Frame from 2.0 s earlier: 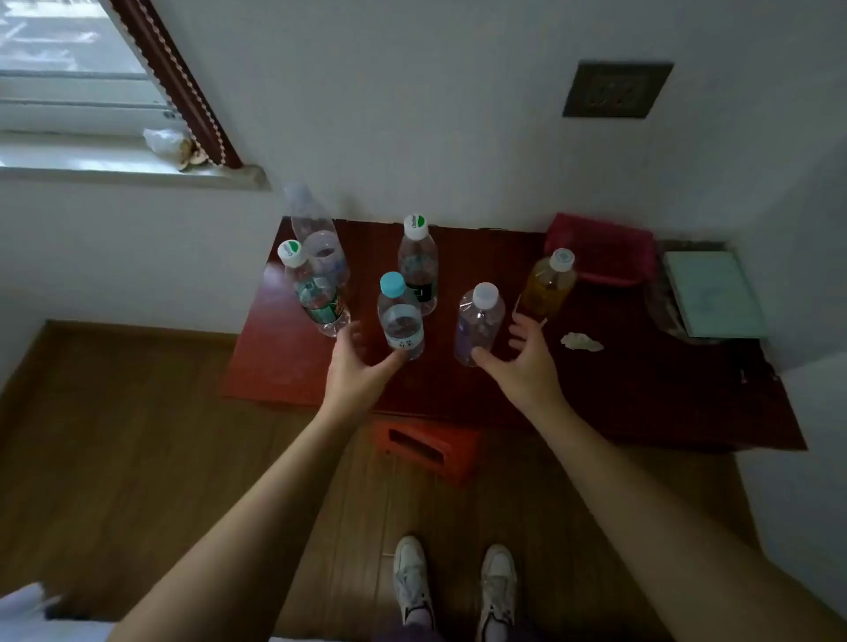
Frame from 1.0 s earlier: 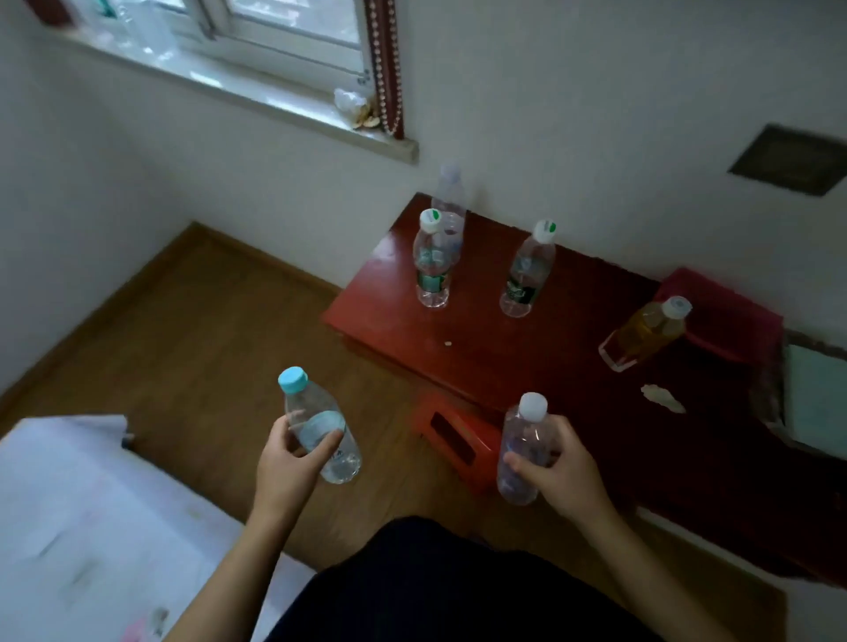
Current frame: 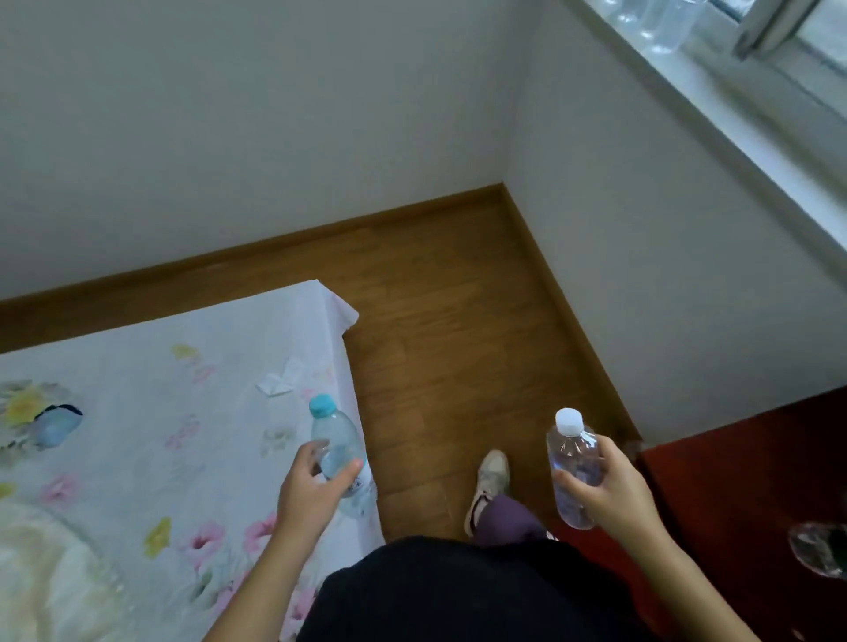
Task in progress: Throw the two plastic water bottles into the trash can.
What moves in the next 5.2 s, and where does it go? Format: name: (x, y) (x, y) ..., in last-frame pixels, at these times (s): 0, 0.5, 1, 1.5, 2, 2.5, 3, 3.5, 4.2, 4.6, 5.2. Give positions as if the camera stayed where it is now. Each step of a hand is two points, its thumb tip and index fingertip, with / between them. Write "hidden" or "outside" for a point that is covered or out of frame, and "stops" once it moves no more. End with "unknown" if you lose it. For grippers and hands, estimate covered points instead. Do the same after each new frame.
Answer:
clear water bottle with blue cap: (340, 453) (325, 330) (294, 218) (219, 129) (145, 189) (0, 203) outside outside outside outside outside
clear bottle with white cap and purple label: (574, 470) (496, 248) (429, 146) (345, 91) (159, 90) (70, 111) outside outside outside outside outside
left hand: (358, 457)/(332, 443) (342, 332)/(318, 335) (308, 216)/(293, 225) (232, 124)/(218, 136) (141, 163)/(146, 216) (8, 189)/outside outside outside outside outside outside
right hand: (553, 477)/(568, 445) (484, 260)/(490, 241) (419, 157)/(428, 143) (337, 100)/(346, 92) (159, 99)/(153, 98) (69, 121)/(68, 118) outside outside outside outside outside

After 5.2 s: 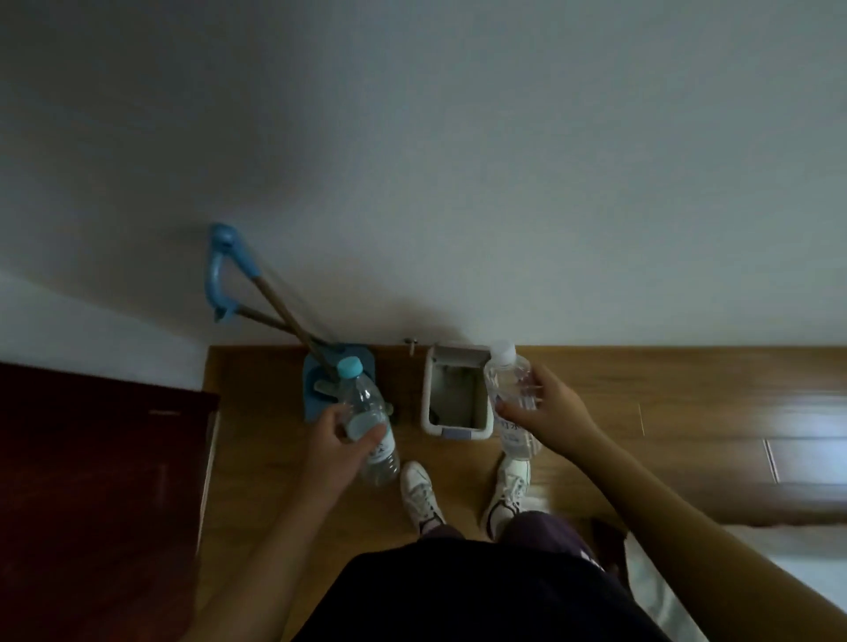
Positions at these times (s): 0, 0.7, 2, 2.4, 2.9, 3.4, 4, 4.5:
clear water bottle with blue cap: (368, 421) (431, 394) (439, 410) (453, 403) (453, 403) hidden hidden hidden
clear bottle with white cap and purple label: (512, 401) (476, 386) (476, 403) (471, 411) hidden hidden hidden hidden
left hand: (385, 426)/(360, 406) (444, 400)/(423, 373) (444, 416)/(433, 400) (422, 443)/(415, 439) (464, 459)/(465, 463) (603, 428)/(599, 448) (721, 331)/(716, 344) outside
right hand: (495, 407)/(512, 383) (472, 392)/(486, 375) (469, 411)/(480, 393) (499, 446)/(503, 437) (666, 553)/(663, 542) outside outside outside

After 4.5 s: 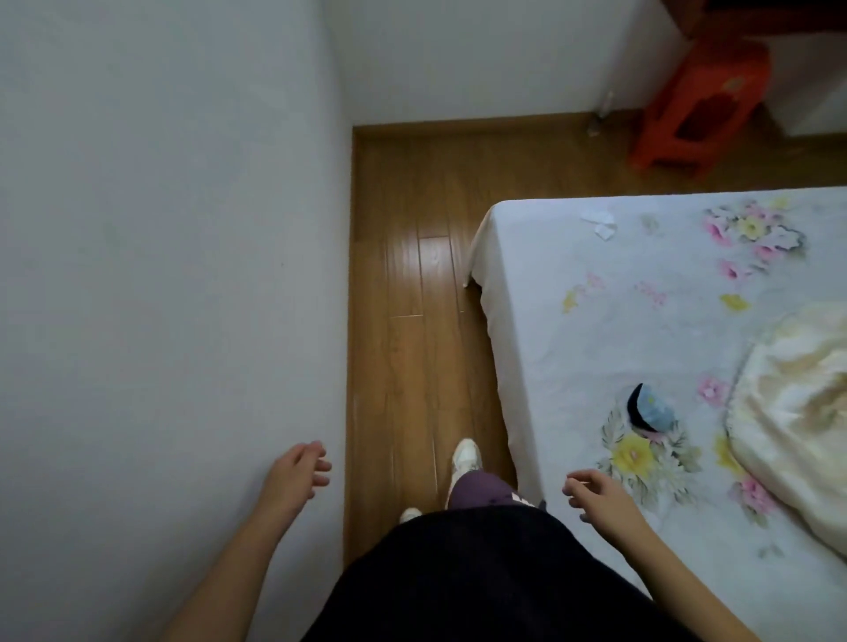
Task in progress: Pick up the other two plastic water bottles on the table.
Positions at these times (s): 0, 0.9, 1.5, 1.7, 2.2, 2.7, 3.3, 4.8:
left hand: (318, 446)/(329, 460) (331, 238)/(338, 245) (391, 65)/(393, 76) (390, 52)/(391, 58) (479, 9)/(472, 21) outside (727, 13)/(719, 18) outside
right hand: (566, 489)/(564, 488) (474, 174)/(474, 178) (520, 139)/(516, 144) (519, 73)/(518, 79) (585, 22)/(583, 28) (642, 83)/(632, 88) (816, 45)/(810, 48) outside

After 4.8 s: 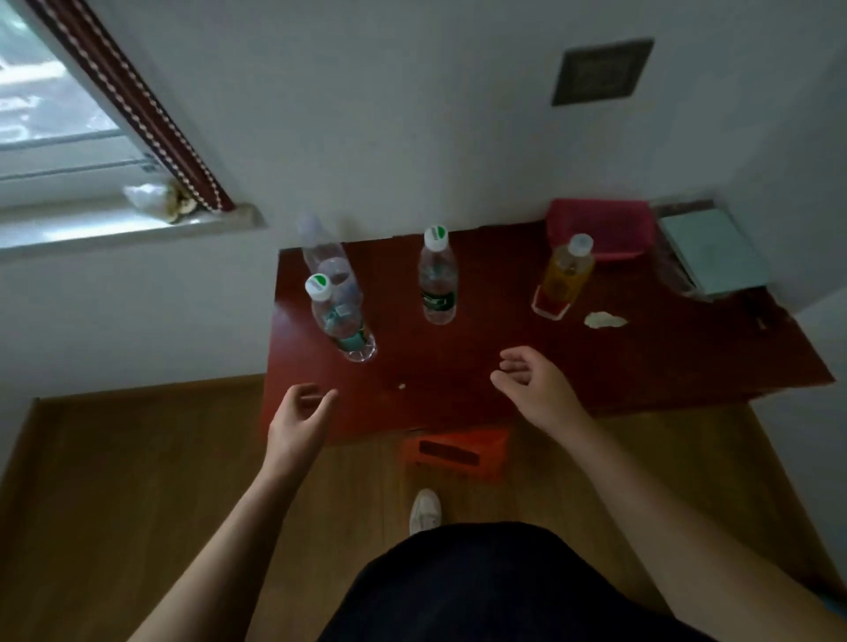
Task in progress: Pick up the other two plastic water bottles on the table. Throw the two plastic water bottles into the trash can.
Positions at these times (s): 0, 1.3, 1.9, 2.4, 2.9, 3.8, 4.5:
green-label water bottle with white and green cap: (341, 320) (220, 561) outside outside outside outside outside
green-label water bottle with white and green cap: (438, 278) (370, 406) (222, 613) (148, 523) outside outside outside
left hand: (337, 390)/(324, 388) (263, 545)/(230, 554) outside outside outside outside outside
right hand: (493, 372)/(500, 354) (368, 433)/(361, 395) outside/(206, 606) (140, 553)/(135, 520) outside outside outside

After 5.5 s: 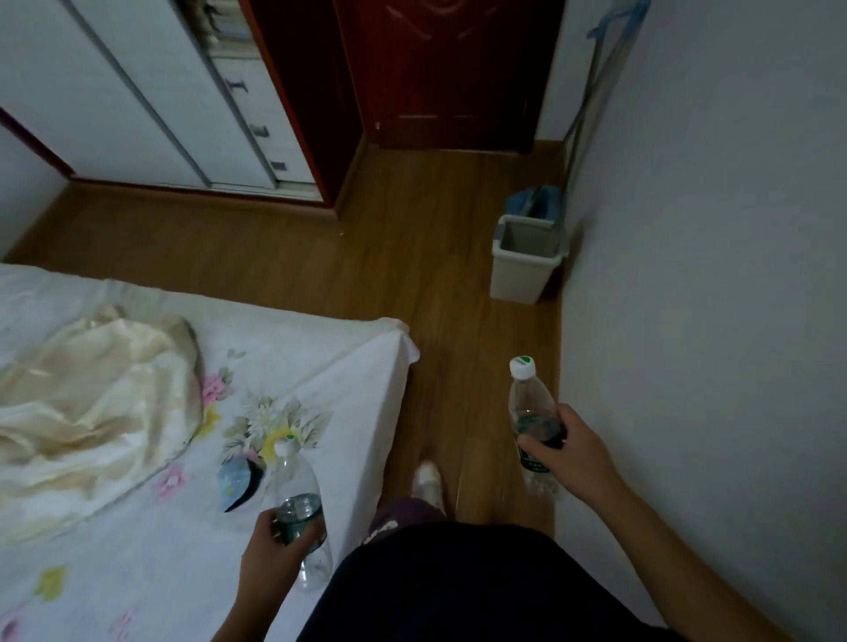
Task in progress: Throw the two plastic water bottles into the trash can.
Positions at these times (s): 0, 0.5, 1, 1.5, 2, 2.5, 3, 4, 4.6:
green-label water bottle with white and green cap: (300, 512) (356, 303) (388, 199) (462, 100) (535, 90) (530, 151) (539, 216) (522, 243) (522, 243)
green-label water bottle with white and green cap: (536, 426) (556, 334) (560, 232) (559, 156) (543, 179) (518, 221) (531, 255) (519, 272) (519, 272)
left hand: (328, 526)/(297, 520) (375, 288)/(354, 290) (411, 177)/(394, 175) (480, 80)/(469, 77) (530, 70)/(549, 56) (525, 127)/(541, 126) (532, 199)/(548, 195) (523, 210)/(526, 215) (520, 135)/(513, 142)
right hand: (517, 439)/(532, 418) (534, 308)/(552, 298) (548, 189)/(563, 185) (553, 98)/(567, 99) (542, 106)/(555, 118) (525, 158)/(530, 179) (533, 207)/(540, 220) (517, 236)/(522, 244) (466, 188)/(464, 202)

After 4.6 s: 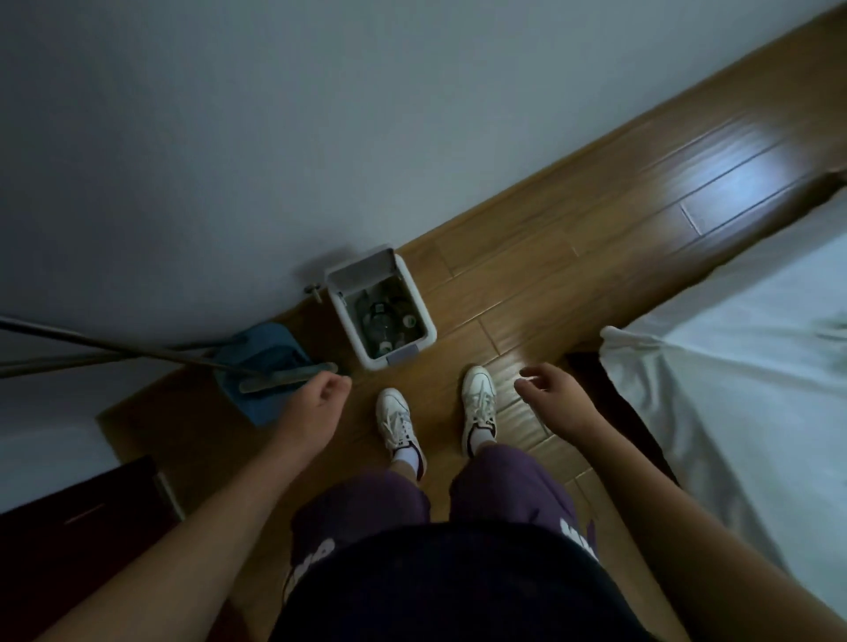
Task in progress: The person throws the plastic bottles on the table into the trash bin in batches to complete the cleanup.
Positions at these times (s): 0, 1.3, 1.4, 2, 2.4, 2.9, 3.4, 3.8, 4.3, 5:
left hand: (347, 374)/(352, 387) (706, 47)/(698, 69) (792, 3)/(777, 30) outside outside outside outside outside outside outside
right hand: (515, 382)/(519, 375) outside outside outside outside outside outside outside outside outside

